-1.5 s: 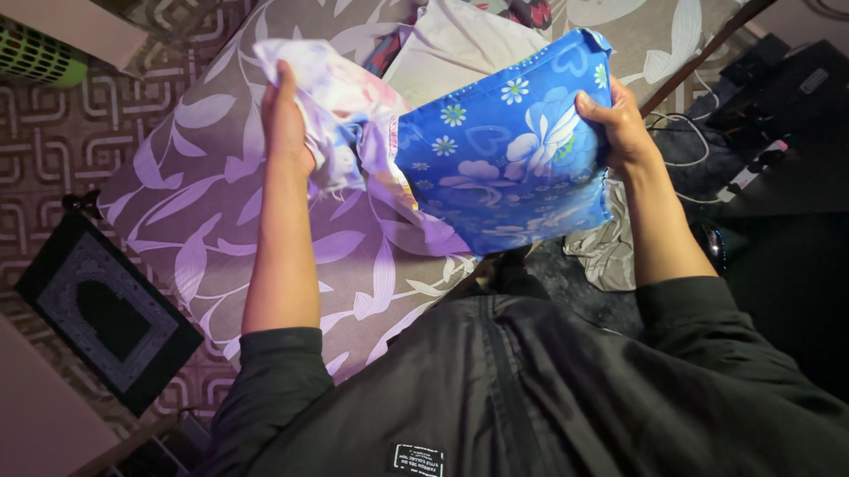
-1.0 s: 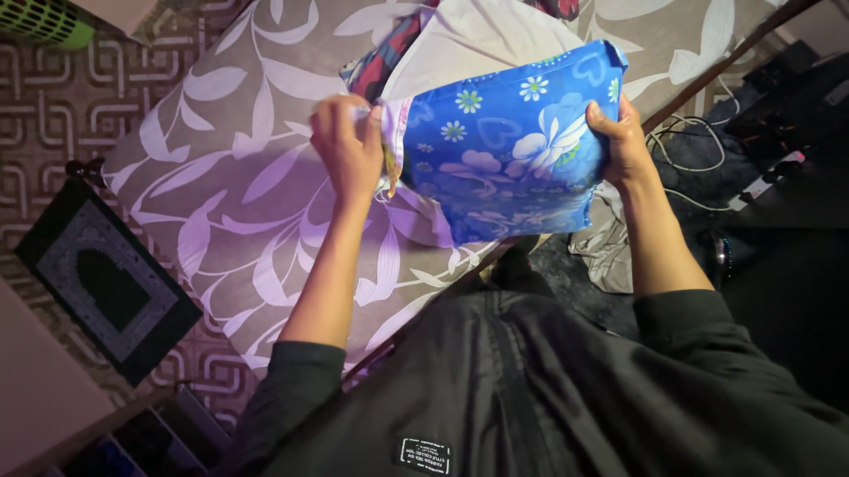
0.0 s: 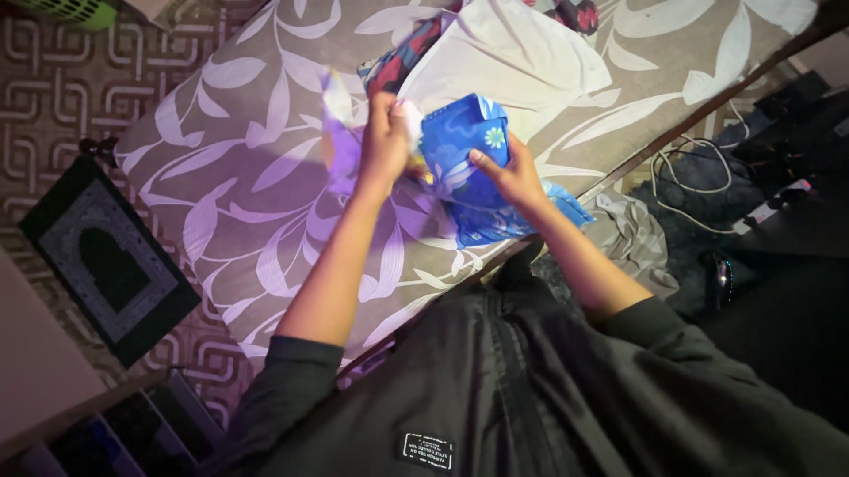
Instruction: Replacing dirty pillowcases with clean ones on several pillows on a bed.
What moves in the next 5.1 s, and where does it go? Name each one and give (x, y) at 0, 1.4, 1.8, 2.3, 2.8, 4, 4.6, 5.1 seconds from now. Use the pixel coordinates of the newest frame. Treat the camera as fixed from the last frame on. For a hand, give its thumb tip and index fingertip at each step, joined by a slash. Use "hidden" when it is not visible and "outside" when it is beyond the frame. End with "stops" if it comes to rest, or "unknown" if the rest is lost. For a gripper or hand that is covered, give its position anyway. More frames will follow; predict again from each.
blue floral pillow: (480, 172) (508, 196) (540, 213) (591, 186) (591, 226) (549, 200) (558, 178) (559, 146)
pastel floral pillowcase: (365, 152) (520, 96) (541, 105) (605, 66) (587, 80) (608, 101) (633, 73) (622, 98)
left hand: (406, 104)/(408, 101) (459, 154)/(427, 139) (420, 80)/(418, 82) (503, 87)/(480, 84) (638, 169)/(656, 158) (529, 123)/(547, 100) (518, 108)/(545, 88) (571, 161)/(556, 150)
right hand: (472, 152)/(477, 135) (525, 146)/(530, 129) (625, 137)/(636, 119) (713, 102)/(720, 85) (642, 108)/(649, 93) (599, 172)/(613, 162) (687, 129)/(691, 120) (674, 143)/(666, 139)

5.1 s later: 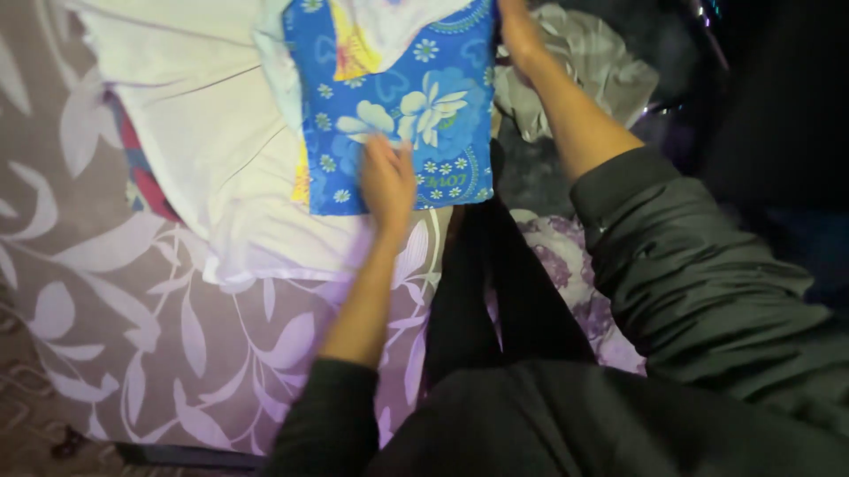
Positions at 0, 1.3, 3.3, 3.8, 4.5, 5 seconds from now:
blue floral pillow: (395, 99) (399, 121) (265, 37) (415, 104) (433, 121) (444, 123)
pastel floral pillowcase: (378, 27) (378, 27) (381, 116) (378, 62) (403, 67) (408, 67)
left hand: (406, 143)/(384, 140) (473, 235)/(455, 179) (256, 46)/(224, 3) (398, 127)/(404, 83) (334, 174)/(340, 171) (419, 166)/(412, 151)
right hand: outside (452, 133)/(452, 122) (416, 88)/(417, 86) (379, 157)/(393, 139) (386, 203)/(378, 195) (377, 225)/(379, 213)

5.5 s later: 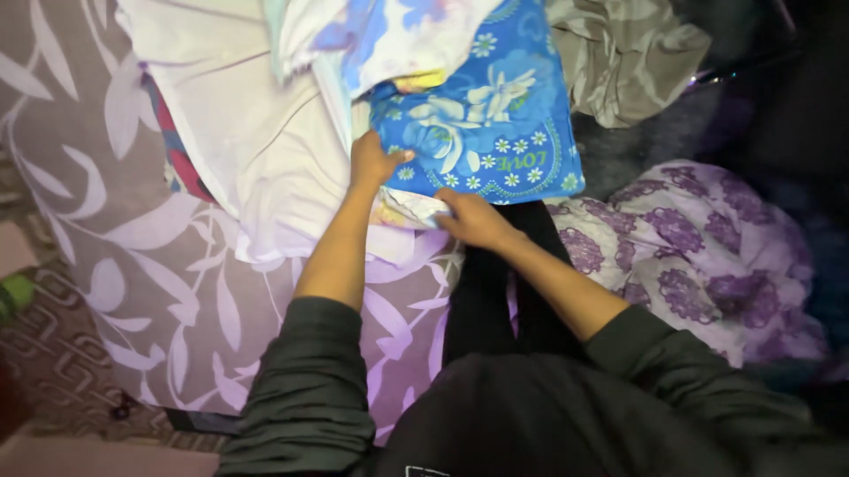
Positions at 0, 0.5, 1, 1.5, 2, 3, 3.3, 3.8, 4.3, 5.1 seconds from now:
blue floral pillow: (475, 103) (477, 98) (482, 93) (457, 99) (473, 73) (468, 84) (459, 94) (468, 129) (451, 160) (474, 114)
pastel floral pillowcase: (385, 40) (352, 39) (352, 34) (352, 25) (367, 23) (394, 26) (367, 29) (350, 45) (364, 52) (380, 58)
left hand: (413, 157)/(394, 138) (441, 165)/(421, 154) (515, 150)/(504, 124) (544, 152)/(572, 111) (526, 139)/(543, 109) (496, 176)/(510, 150) (509, 182)/(527, 148) (484, 10)/outside unknown
right hand: (437, 221)/(435, 207) (451, 215)/(448, 205) (450, 213)/(446, 190) (443, 209)/(440, 204) (491, 193)/(496, 181) (512, 181)/(531, 163) (511, 145)/(520, 145) (484, 52)/(504, 36) (471, 80)/(476, 54) (536, 56)/(518, 47)

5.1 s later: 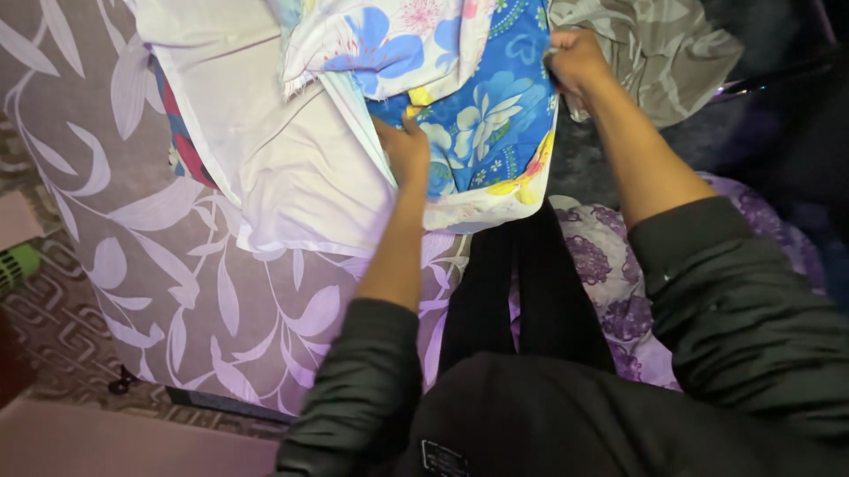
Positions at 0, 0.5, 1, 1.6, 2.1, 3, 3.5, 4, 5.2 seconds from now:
blue floral pillow: (480, 113) (469, 133) (420, 160) hidden hidden hidden hidden hidden hidden
pastel floral pillowcase: (391, 50) (395, 59) (423, 76) (519, 106) (451, 74) (453, 85) (457, 68) (468, 58) (399, 81)
left hand: (412, 113)/(363, 113) (395, 103)/(363, 104) (316, 112)/(311, 111) (402, 147)/(408, 137) (397, 121)/(386, 121) (373, 221)/(380, 204) (373, 55)/(330, 48) outside (399, 201)/(401, 206)
right hand: (545, 59)/(528, 49) (530, 60)/(546, 41) (576, 55)/(578, 77) (321, 121)/(342, 119) (487, 64)/(497, 35) (563, 65)/(591, 44) (534, 148)/(523, 149) (601, 165)/(596, 135) (507, 78)/(521, 44)

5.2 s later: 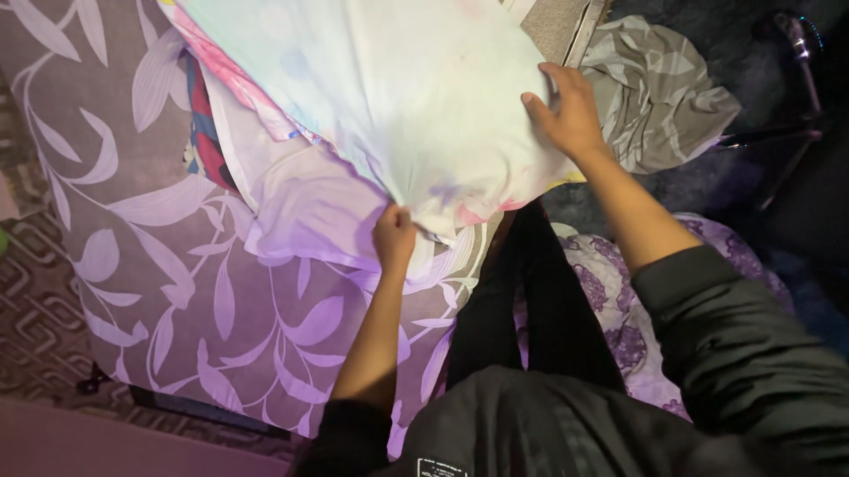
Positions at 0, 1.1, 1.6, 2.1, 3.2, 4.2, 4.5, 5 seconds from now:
pastel floral pillowcase: (418, 93) (415, 97) (429, 97) (431, 94) (454, 82) (433, 75) (440, 74) (448, 63)
left hand: (407, 211)/(408, 215) (289, 68)/(262, 76) (315, 67)/(299, 68) (309, 108)/(299, 114) (241, 56)/(247, 67) (217, 64)/(226, 74) (271, 94)/(300, 88) (267, 98)/(255, 102)
right hand: (527, 99)/(543, 67) (514, 96)/(543, 64) (530, 63)/(545, 50) unknown

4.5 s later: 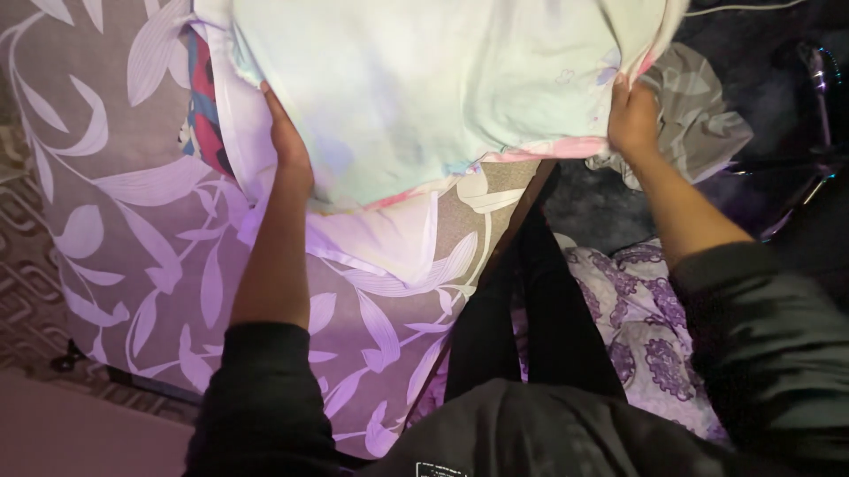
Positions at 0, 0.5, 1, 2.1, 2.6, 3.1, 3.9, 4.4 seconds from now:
pastel floral pillowcase: (444, 82) (457, 72) (431, 81) outside outside outside outside outside
pillow in white pillowcase: (365, 236) (365, 236) (365, 236) (365, 236) (365, 236) (365, 236) (295, 173) (310, 270)
left hand: (263, 87)/(295, 83) (260, 91)/(246, 94) (185, 9)/(210, 30) outside outside unknown
right hand: (619, 73)/(618, 87) (670, 63)/(693, 37) unknown

